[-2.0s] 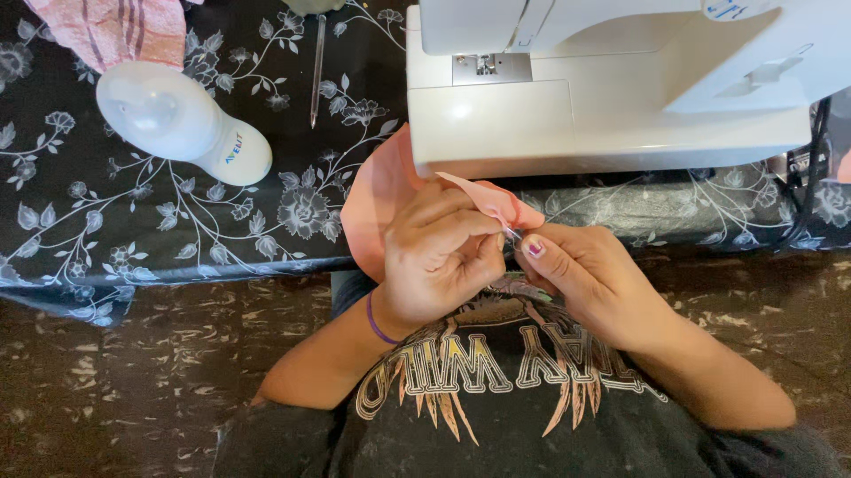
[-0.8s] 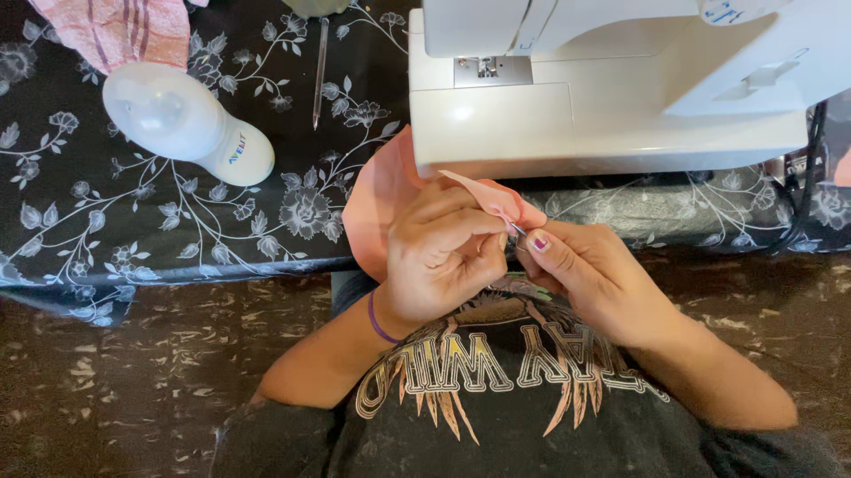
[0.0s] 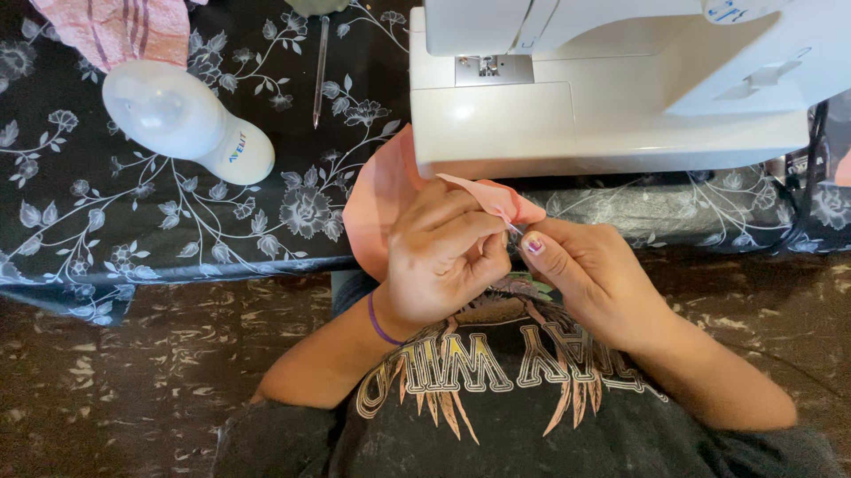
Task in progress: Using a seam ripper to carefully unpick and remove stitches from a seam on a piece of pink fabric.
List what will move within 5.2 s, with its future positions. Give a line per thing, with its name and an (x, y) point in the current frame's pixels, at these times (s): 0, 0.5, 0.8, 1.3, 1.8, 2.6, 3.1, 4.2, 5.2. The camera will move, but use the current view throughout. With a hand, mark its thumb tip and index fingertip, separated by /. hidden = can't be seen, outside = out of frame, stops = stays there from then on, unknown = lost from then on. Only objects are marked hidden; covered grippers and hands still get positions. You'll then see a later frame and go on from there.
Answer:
pink fabric piece: (394, 197) (394, 198) (395, 196) (395, 198) (394, 198) (394, 199) (393, 200) (392, 201) (378, 208)
yellow thread snips: (519, 240) (520, 240) (518, 241) (519, 242) (518, 243) (520, 241) (519, 240) (516, 240) (603, 243)
left hand: (497, 216)/(511, 235) (501, 220)/(510, 239) (502, 221)/(511, 239) (503, 223)/(509, 238) (504, 219)/(512, 241) (510, 227)/(510, 234) (508, 225)/(511, 235) (499, 220)/(506, 240) (507, 247)/(508, 247)
right hand: (539, 231)/(530, 275) (537, 236)/(537, 287) (537, 235)/(539, 286) (535, 237)/(538, 288) (540, 235)/(546, 283) (537, 231)/(546, 287) (534, 233)/(539, 287) (531, 232)/(539, 285) (535, 245)/(545, 241)

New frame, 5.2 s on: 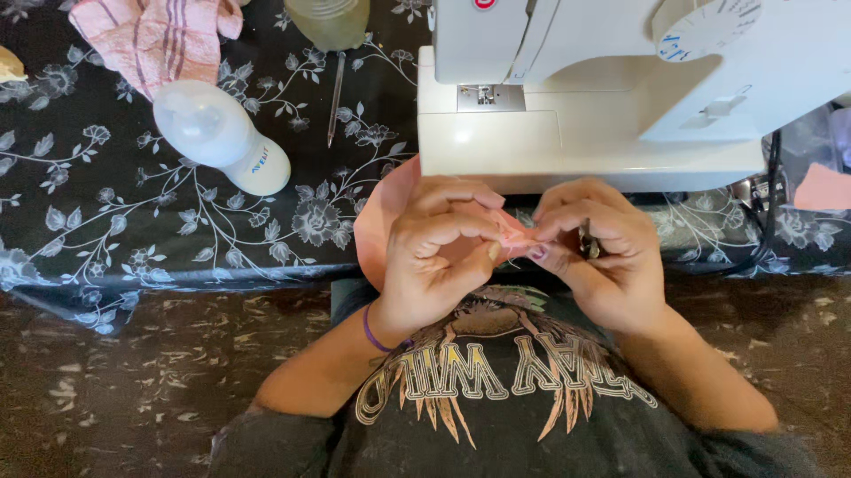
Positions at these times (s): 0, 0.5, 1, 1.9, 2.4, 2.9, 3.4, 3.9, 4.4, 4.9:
pink fabric piece: (391, 207) (384, 229) (388, 229) (395, 206) (398, 213) (394, 214) (408, 214) stops
yellow thread snips: (588, 242) (590, 232) (584, 223) (602, 225) (586, 231) (623, 266) (547, 288) (627, 255) (561, 280) (590, 256)
left hand: (504, 242)/(505, 240) (514, 251)/(522, 233) (522, 249)/(512, 259) (504, 241)/(504, 224) (529, 255)/(525, 213) (518, 232)/(523, 218) (519, 240)/(521, 226) (523, 245)/(517, 236) (534, 251)/(518, 241) (531, 250)/(501, 248)
right hand: (529, 245)/(538, 240) (549, 251)/(546, 228) (535, 235)/(533, 239) (545, 226)/(548, 221) (530, 228)/(534, 222) (565, 232)/(573, 228) (543, 249)/(538, 227) (616, 207)/(610, 207) (557, 243)/(545, 238) (577, 219)/(577, 212)

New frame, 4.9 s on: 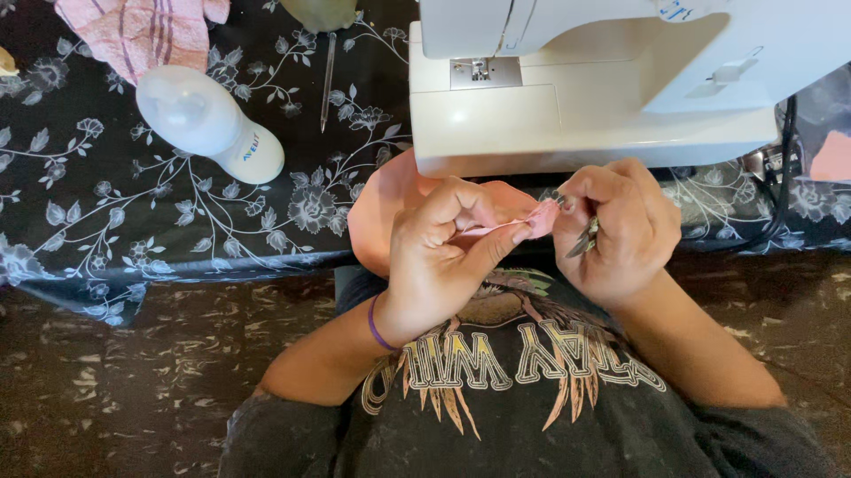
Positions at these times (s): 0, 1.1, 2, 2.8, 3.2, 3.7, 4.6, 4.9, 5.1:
pink fabric piece: (396, 203) (456, 224) (377, 196) (388, 195) stops
yellow thread snips: (588, 236) (657, 159) (561, 193) (555, 259) (538, 269) (534, 273) (628, 211) (599, 208) (616, 201)
left hand: (524, 231)/(494, 230) (453, 192)/(428, 195) (501, 228)/(463, 217) (502, 217)/(493, 178) (501, 217)/(497, 160) (505, 219)/(484, 148) (499, 216)/(483, 145) (509, 227)/(492, 148) (500, 232)/(475, 154)
right hand: (573, 197)/(574, 191) (642, 145)/(633, 147) (512, 200)/(513, 212) (520, 205)/(525, 192) (536, 202)/(530, 201) (534, 208)/(530, 201) (583, 165)/(594, 162) (532, 214)/(534, 181) (552, 193)/(548, 192)

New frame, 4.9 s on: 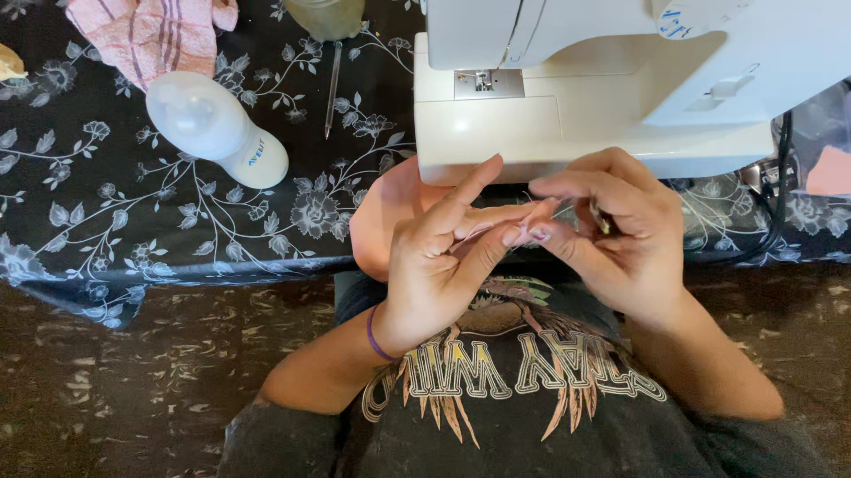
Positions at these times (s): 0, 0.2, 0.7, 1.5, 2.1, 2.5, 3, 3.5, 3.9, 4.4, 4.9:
pink fabric piece: (398, 204) (391, 204) (386, 200) (377, 213) (374, 216) (376, 216) (376, 216) (381, 217) (381, 215) (381, 216) (358, 210)
yellow thread snips: (601, 218) (617, 211) (615, 204) (532, 235) (544, 227) (576, 228) (565, 242) (550, 242) (539, 243) (529, 241) (597, 189)
left hand: (513, 235)/(498, 158) (503, 239)/(480, 163) (499, 225)/(484, 162) (515, 244)/(465, 169) (515, 245)/(467, 169) (519, 244)/(464, 171) (513, 248)/(458, 161) (517, 247)/(474, 158) (515, 250)/(472, 162) (520, 251)/(481, 163) (471, 229)/(445, 180)
right hand: (535, 223)/(538, 191) (555, 202)/(551, 201) (588, 231)/(579, 168) (543, 255)/(539, 218) (553, 247)/(535, 207) (574, 255)/(554, 206) (559, 262)/(544, 220) (545, 261)/(524, 218) (534, 264)/(513, 221) (536, 256)/(519, 226) (567, 193)/(574, 171)

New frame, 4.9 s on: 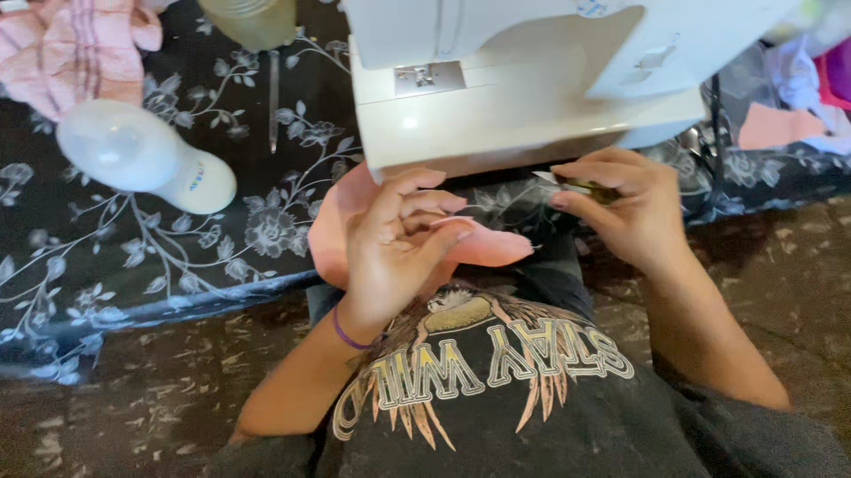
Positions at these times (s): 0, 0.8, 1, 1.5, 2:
pink fabric piece: (351, 212) (293, 284) (291, 282) (380, 276) (395, 273)
yellow thread snips: (580, 187) (470, 198) stops
left hand: (462, 229)/(435, 182) (370, 332)/(383, 331) (356, 322)/(359, 314) (330, 230)/(313, 216) (353, 238)/(345, 231)
right hand: (551, 194)/(557, 173) (426, 324)/(387, 296) (421, 334)/(423, 316) (485, 244)/(482, 241) (493, 277)/(484, 264)

